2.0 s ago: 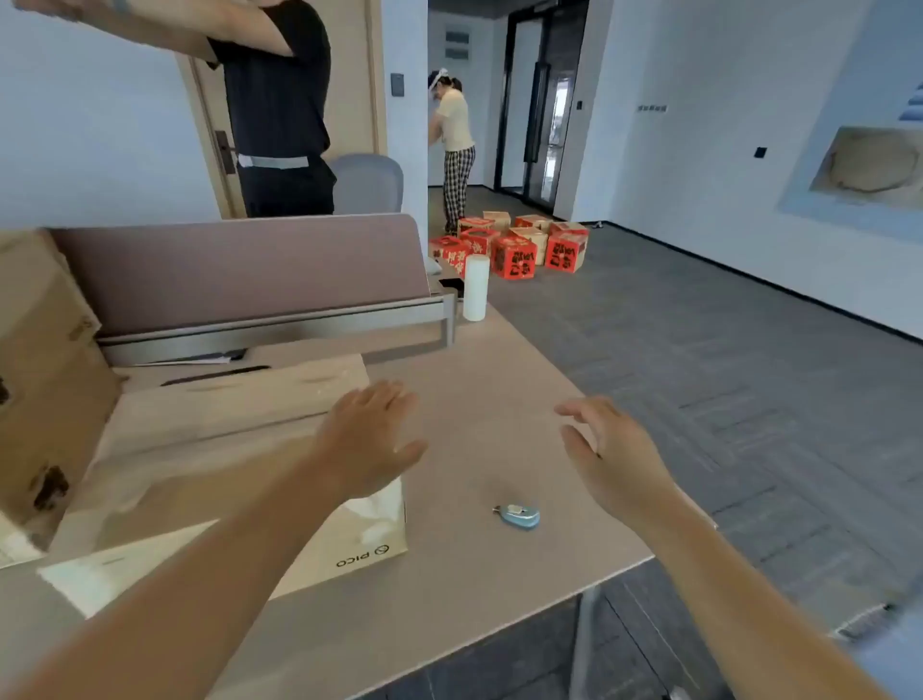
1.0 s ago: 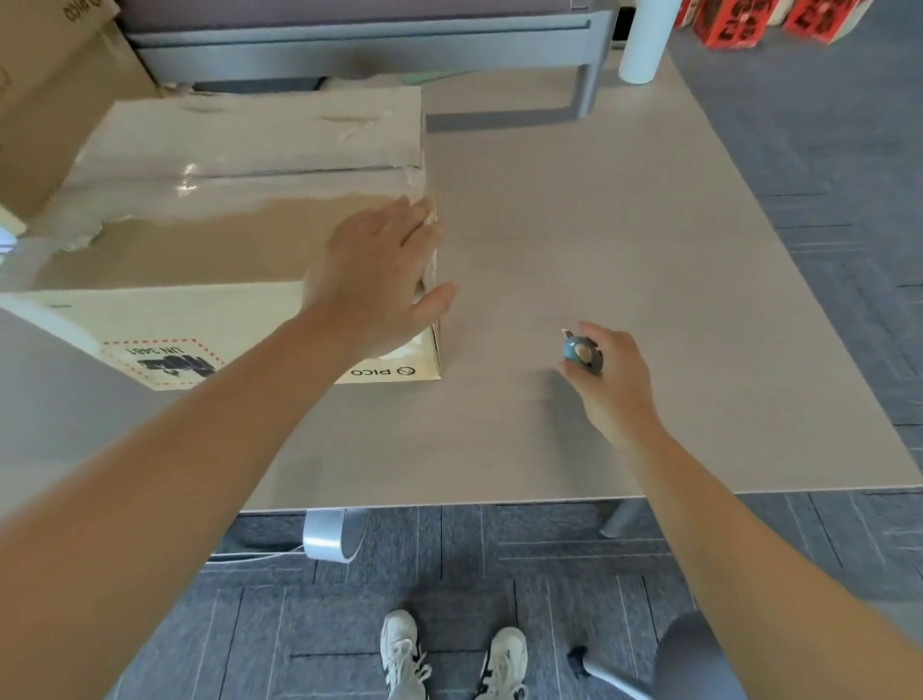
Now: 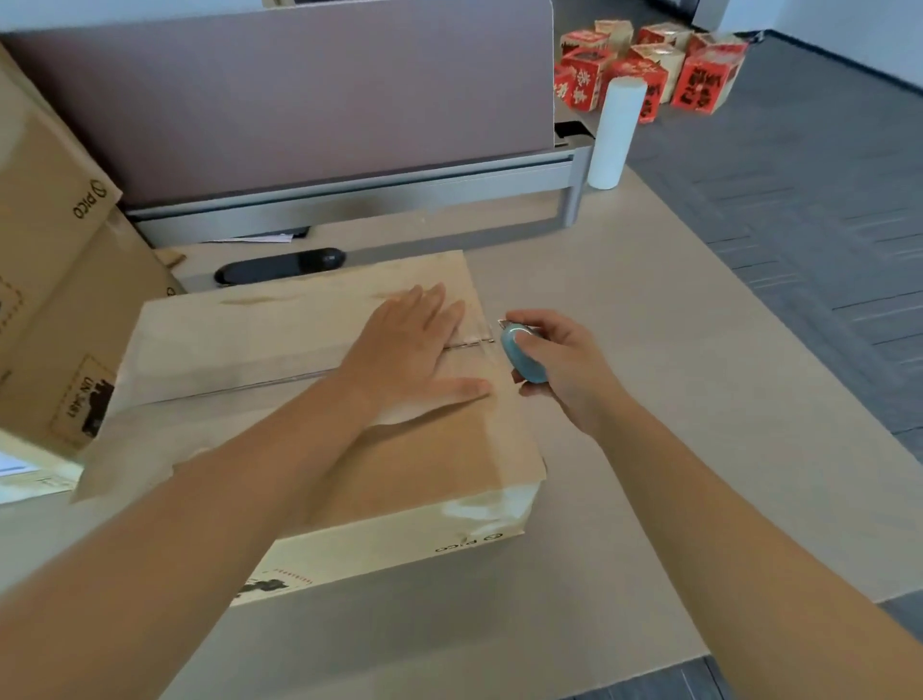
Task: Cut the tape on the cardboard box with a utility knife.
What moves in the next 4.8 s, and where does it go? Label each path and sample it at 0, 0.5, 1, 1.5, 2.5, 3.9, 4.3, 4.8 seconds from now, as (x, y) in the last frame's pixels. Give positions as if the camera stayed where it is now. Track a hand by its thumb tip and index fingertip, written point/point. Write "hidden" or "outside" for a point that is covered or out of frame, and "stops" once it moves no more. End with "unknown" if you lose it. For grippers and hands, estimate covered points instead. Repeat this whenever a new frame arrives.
small blue utility knife: (524, 354) (516, 339) (517, 337) (522, 339) (527, 357) (540, 391) (516, 345) (210, 369)
brown cardboard shipping box: (317, 411) (318, 414) (316, 414) (317, 414) (309, 410) (307, 414) (338, 418) (376, 412)
left hand: (490, 379)/(464, 290) (488, 378)/(465, 290) (486, 378)/(467, 294) (489, 384)/(466, 297) (496, 386)/(466, 297) (498, 386)/(466, 296) (433, 390)/(389, 297) (178, 438)/(168, 336)
right hand: (512, 332)/(502, 314) (507, 324)/(489, 315) (506, 316)/(488, 316) (504, 321)/(487, 319) (510, 338)/(493, 338) (523, 371)/(507, 368) (498, 326)/(506, 302) (220, 357)/(209, 339)

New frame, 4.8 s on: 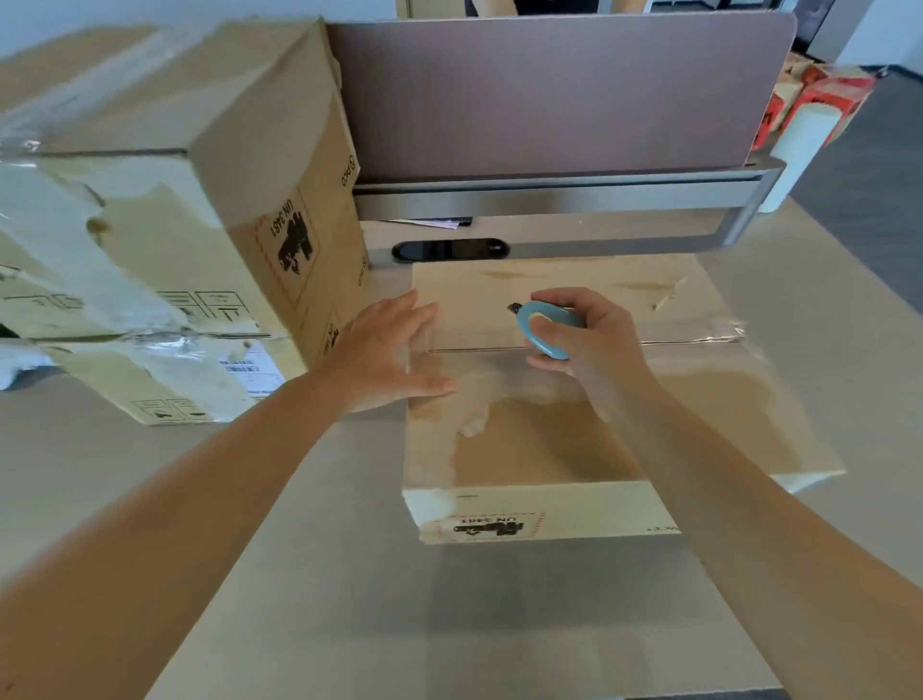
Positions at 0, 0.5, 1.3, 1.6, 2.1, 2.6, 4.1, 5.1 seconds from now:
small blue utility knife: (545, 326) (452, 334) (442, 339) (439, 338) (453, 342) (479, 338) (529, 332) (622, 323)
brown cardboard shipping box: (591, 393) (582, 383) (577, 383) (577, 384) (579, 383) (582, 386) (582, 390) (560, 380)
left hand: (456, 385)/(442, 296) (438, 386)/(435, 292) (433, 392)/(436, 293) (434, 391)/(435, 292) (432, 393)/(435, 293) (433, 397)/(433, 294) (480, 389)/(464, 288) (530, 375)/(504, 279)
right hand: (527, 319)/(527, 301) (431, 341)/(419, 324) (427, 339)/(410, 327) (422, 338)/(407, 327) (453, 337)/(430, 333) (480, 335)/(456, 335) (533, 332)/(509, 326) (630, 322)/(602, 319)

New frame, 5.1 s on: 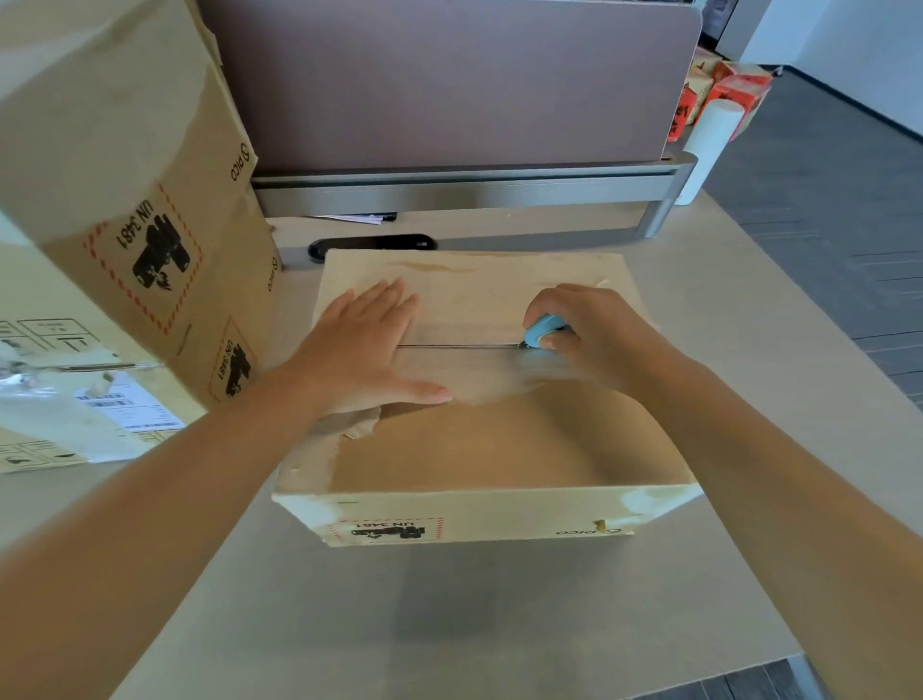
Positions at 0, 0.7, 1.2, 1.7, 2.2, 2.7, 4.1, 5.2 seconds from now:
small blue utility knife: (544, 331) (604, 328) (652, 328) (683, 331) (721, 327) (602, 400) (620, 370) (808, 516)
brown cardboard shipping box: (483, 393) (491, 394) (487, 394) (491, 392) (490, 396) (483, 399) (497, 399) (587, 386)
left hand: (450, 391)/(420, 285) (561, 390)/(528, 293) (554, 389)/(528, 292) (554, 389)/(526, 295) (558, 388)/(527, 296) (500, 409)/(502, 300) (557, 465)/(519, 333) (691, 455)/(701, 380)
right hand: (551, 329)/(523, 326) (610, 327)/(582, 322) (652, 327)/(628, 320) (678, 333)/(660, 326) (697, 328)/(703, 317) (580, 376)/(600, 382) (604, 344)/(626, 344) (811, 484)/(831, 500)

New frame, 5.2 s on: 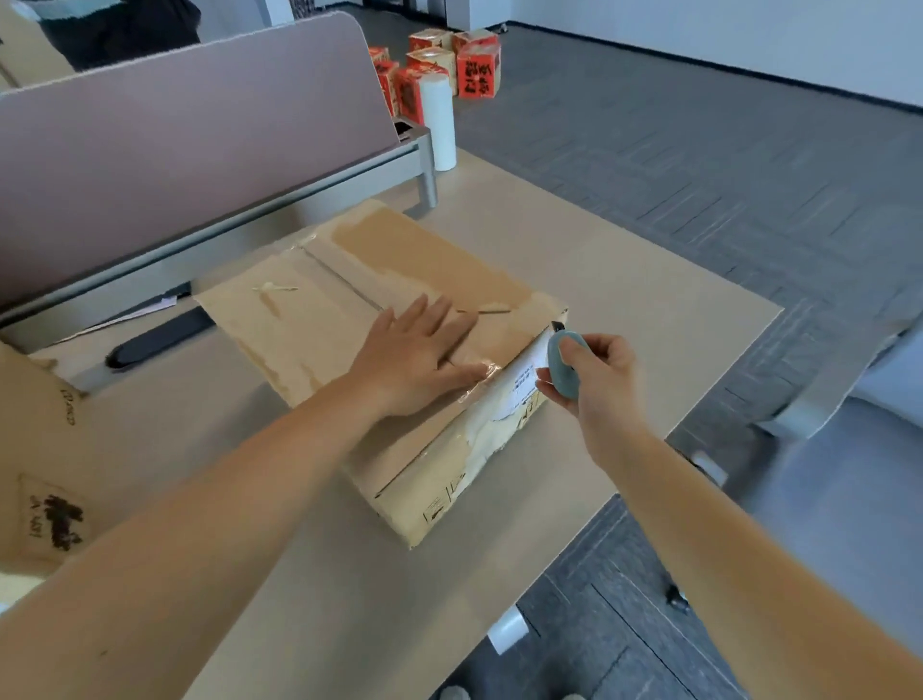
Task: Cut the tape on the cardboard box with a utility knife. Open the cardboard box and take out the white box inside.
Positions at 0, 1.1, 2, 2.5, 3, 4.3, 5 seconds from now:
small blue utility knife: (564, 362) (556, 361) (554, 371) (536, 407) (541, 333) (582, 392) (590, 384)
brown cardboard shipping box: (389, 354) (397, 337) (394, 335) (394, 336) (333, 349) (370, 366) (364, 357)
left hand: (484, 363)/(474, 303) (511, 349)/(514, 293) (513, 349)/(516, 297) (510, 350)/(514, 296) (378, 385)/(424, 318) (547, 461)/(512, 417) (419, 419)/(345, 353)
right hand: (558, 339)/(568, 343) (561, 339)/(561, 330) (556, 356)/(544, 348) (534, 386)/(525, 380) (535, 313)/(543, 290) (565, 381)/(555, 377) (456, 374)/(417, 310)

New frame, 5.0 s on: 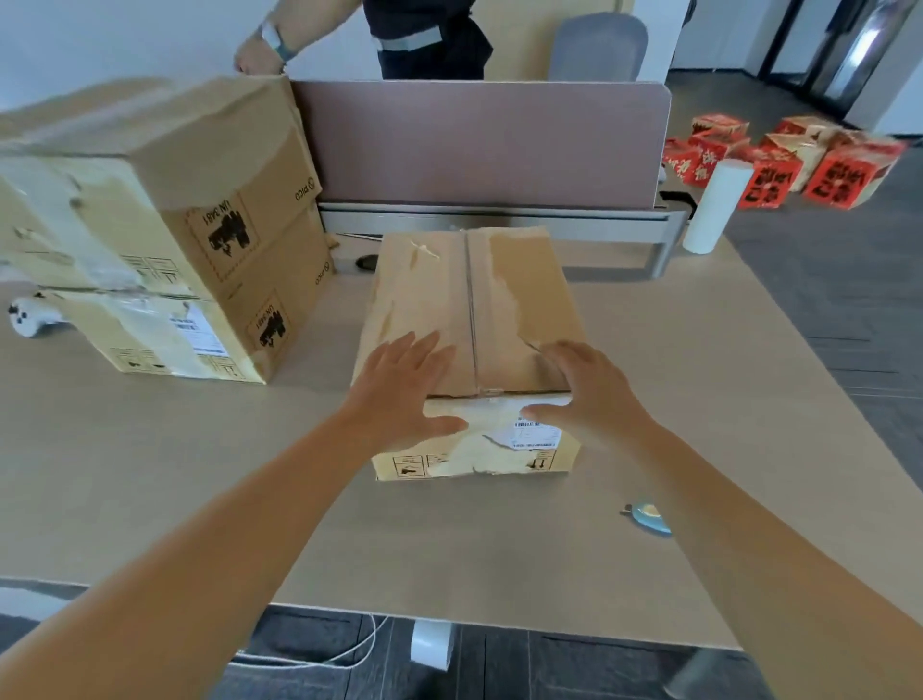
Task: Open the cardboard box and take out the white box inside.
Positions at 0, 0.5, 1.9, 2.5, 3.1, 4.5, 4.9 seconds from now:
brown cardboard shipping box: (470, 346) (470, 345) (460, 350) (440, 349) (447, 337) (420, 388) (426, 391)
left hand: (467, 415)/(456, 333) (444, 385)/(424, 310) (378, 355)/(279, 287) (375, 358)/(336, 326) (414, 353)/(399, 287) (383, 464)/(380, 420) (392, 322)/(386, 288)
right hand: (520, 405)/(530, 338) (512, 374)/(524, 327) (550, 361)/(610, 301) (470, 362)/(531, 361) (453, 333)/(505, 305) (450, 460)/(476, 449) (462, 317)/(476, 301)

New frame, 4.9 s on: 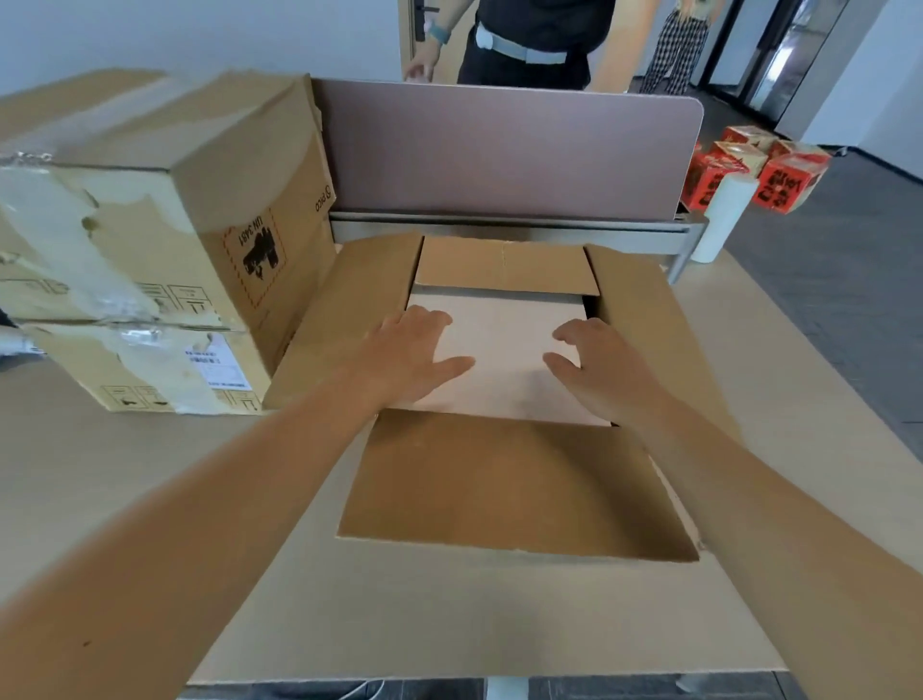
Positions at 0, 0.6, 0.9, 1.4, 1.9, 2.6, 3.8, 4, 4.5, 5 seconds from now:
brown cardboard shipping box: (505, 426) (496, 439) (500, 452) (497, 388) (496, 392) (505, 476) stops
white box with small label: (502, 354) (502, 354) (502, 354) (502, 354) (502, 354) (499, 339) (513, 326) (515, 321) (518, 305) (505, 287)
left hand: (470, 353)/(450, 313) (468, 303)/(456, 258) (464, 250)/(448, 213) (466, 255)/(443, 215) (466, 268)/(440, 245) (488, 339)/(436, 296) (447, 302)/(446, 304) (440, 303)/(450, 286) (444, 282)/(440, 286) (441, 288)/(438, 261)
right hand: (547, 347)/(551, 326) (553, 279)/(558, 249) (563, 229)/(574, 197) (555, 250)/(570, 236) (542, 259)/(556, 250) (538, 322)/(567, 337) (548, 328)/(559, 340) (567, 319)/(562, 325) (585, 294)/(576, 282) (559, 286)/(562, 285)

